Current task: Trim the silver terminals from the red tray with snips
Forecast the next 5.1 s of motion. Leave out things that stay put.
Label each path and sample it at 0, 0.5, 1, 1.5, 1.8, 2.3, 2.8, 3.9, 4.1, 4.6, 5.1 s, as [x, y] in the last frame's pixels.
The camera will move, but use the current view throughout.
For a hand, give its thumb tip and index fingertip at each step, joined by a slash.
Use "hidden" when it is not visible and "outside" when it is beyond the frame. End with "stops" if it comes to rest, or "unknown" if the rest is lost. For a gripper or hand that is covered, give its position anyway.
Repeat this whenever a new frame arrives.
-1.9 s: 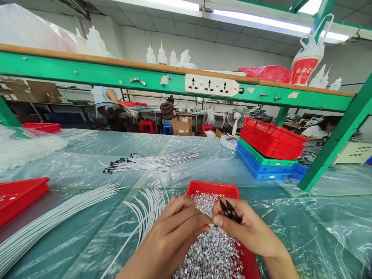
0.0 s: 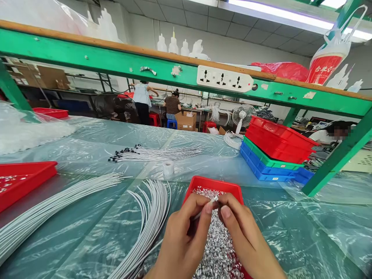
small dark snips: [221, 211] [222, 215] [222, 207] [221, 209] [218, 214] [252, 226] [247, 220] [256, 220] [262, 197] [241, 190] [250, 214]
thin white cable: [213, 201] [217, 203] [219, 204] [219, 209] [214, 212] [216, 207] [224, 209] [230, 219] [260, 270] [210, 197] [215, 206]
left hand: [210, 207]/[215, 216] [212, 211]/[220, 219] [213, 210]/[219, 212] [217, 214]/[221, 217] [211, 218]/[215, 219] [209, 212]/[218, 213] [216, 211]/[225, 212] [216, 238]/[230, 223] [224, 244]/[243, 247] [207, 197]/[219, 204] [216, 202]/[220, 222]
right hand: [221, 206]/[210, 213] [223, 207]/[215, 218] [223, 206]/[210, 215] [222, 210]/[220, 230] [223, 214]/[217, 229] [230, 216]/[224, 202] [232, 216]/[228, 214] [233, 216]/[239, 230] [242, 198]/[242, 208] [230, 186]/[231, 196] [226, 207]/[223, 206]

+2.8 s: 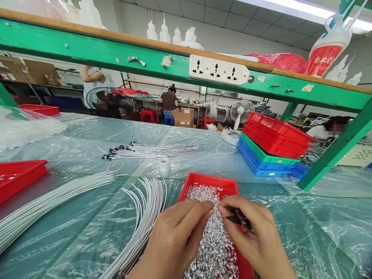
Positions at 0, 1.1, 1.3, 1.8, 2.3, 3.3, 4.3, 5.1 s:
small dark snips: [239, 218] [248, 217] [255, 193] [235, 187] [242, 212] [224, 213] stops
thin white cable: [215, 207] [222, 217] [249, 270] [201, 195] [205, 204] [208, 214] stops
left hand: [207, 209]/[216, 210] [205, 237]/[222, 221] [213, 244]/[233, 246] [198, 195]/[210, 202] [206, 200]/[212, 221] [210, 208]/[207, 240] stops
right hand: [224, 213]/[219, 212] [225, 214]/[231, 228] [235, 195]/[235, 205] [224, 182]/[225, 193] [218, 204]/[214, 204] [215, 212]/[206, 217] [215, 214]/[205, 221] [214, 218]/[207, 225]

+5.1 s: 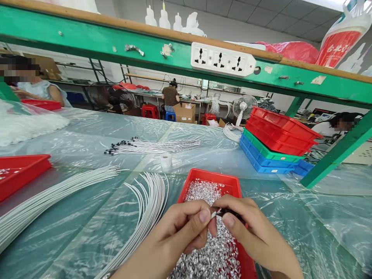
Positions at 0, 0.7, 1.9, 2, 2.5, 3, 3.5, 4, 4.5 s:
small dark snips: [229, 213] [231, 216] [233, 223] [234, 222] [254, 196] [252, 217] [252, 212] stops
thin white cable: [213, 215] [215, 218] [220, 223] [220, 222] [211, 220] [221, 216] [221, 213] stops
left hand: [212, 206]/[211, 239] [212, 210]/[210, 242] [217, 220]/[212, 245] [218, 220]/[214, 245] [207, 213]/[208, 241] [209, 220]/[219, 217] [209, 217]/[220, 212] [215, 213]/[223, 224] [219, 207]/[215, 234]
right hand: [217, 216]/[210, 223] [218, 220]/[208, 231] [223, 228]/[217, 224] [223, 226]/[217, 222] [238, 202]/[232, 199] [225, 217]/[224, 218] [222, 214]/[223, 215] [220, 213]/[228, 218] [219, 215]/[227, 219]

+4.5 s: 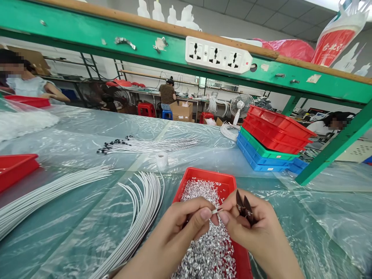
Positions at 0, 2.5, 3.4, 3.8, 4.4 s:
small dark snips: [245, 208] [261, 186] [251, 206] [243, 214] [218, 214]
thin white cable: hidden hidden [208, 190] [214, 213] [209, 213]
left hand: [213, 207]/[209, 234] outside [210, 192]/[211, 204] [216, 214]/[217, 224] [208, 218]/[215, 231]
right hand: [213, 215]/[221, 219] [245, 189]/[246, 188] [231, 196]/[223, 199] [215, 211]/[209, 213] [217, 218]/[205, 219]

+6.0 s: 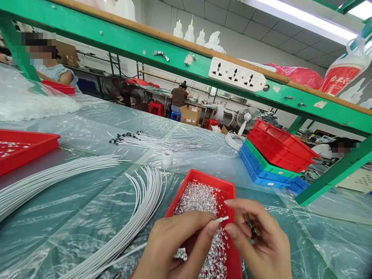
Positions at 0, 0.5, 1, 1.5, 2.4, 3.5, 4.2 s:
small dark snips: [252, 225] [254, 236] [243, 232] [240, 223] [247, 210] [247, 219] [250, 219]
thin white cable: [220, 220] [224, 221] [222, 224] [220, 219] [216, 206] [217, 202] [218, 203]
left hand: [214, 223]/[221, 235] [216, 224]/[228, 222] [214, 220]/[220, 233] [214, 217]/[220, 228] [213, 205]/[217, 219] [216, 202]/[218, 219] [214, 205]/[218, 204]
right hand: [225, 218]/[225, 205] [235, 227]/[229, 226] [236, 234]/[226, 234] [232, 226]/[230, 233] [224, 206]/[222, 206] [226, 207]/[222, 213] [225, 209]/[219, 212]

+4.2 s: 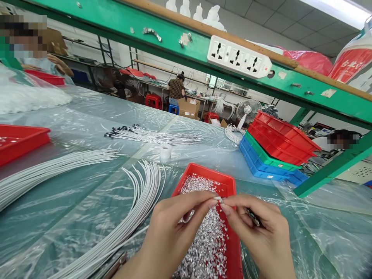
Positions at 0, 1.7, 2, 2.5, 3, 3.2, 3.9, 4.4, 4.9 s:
small dark snips: [253, 217] [268, 199] [269, 221] [268, 215] [251, 202] [251, 209] [243, 214] [229, 212] [229, 214]
thin white cable: [218, 199] outside hidden hidden hidden hidden hidden hidden hidden
thin white cable: hidden hidden hidden [124, 222] [202, 160] [214, 191] [221, 208] [222, 210] [224, 215]
left hand: [214, 202]/[218, 201] outside [127, 243]/[121, 248] [133, 227]/[130, 225] [208, 165]/[212, 170] [216, 199]/[219, 210] [223, 218]/[223, 236] [222, 219]/[228, 231] [216, 223]/[227, 218]
right hand: [226, 205]/[220, 209] [247, 197]/[247, 195] [246, 212]/[244, 222] [247, 204]/[243, 214] [234, 196]/[233, 207] [228, 199]/[218, 195] [236, 217]/[220, 197] [234, 216]/[215, 207] [230, 212]/[216, 202]

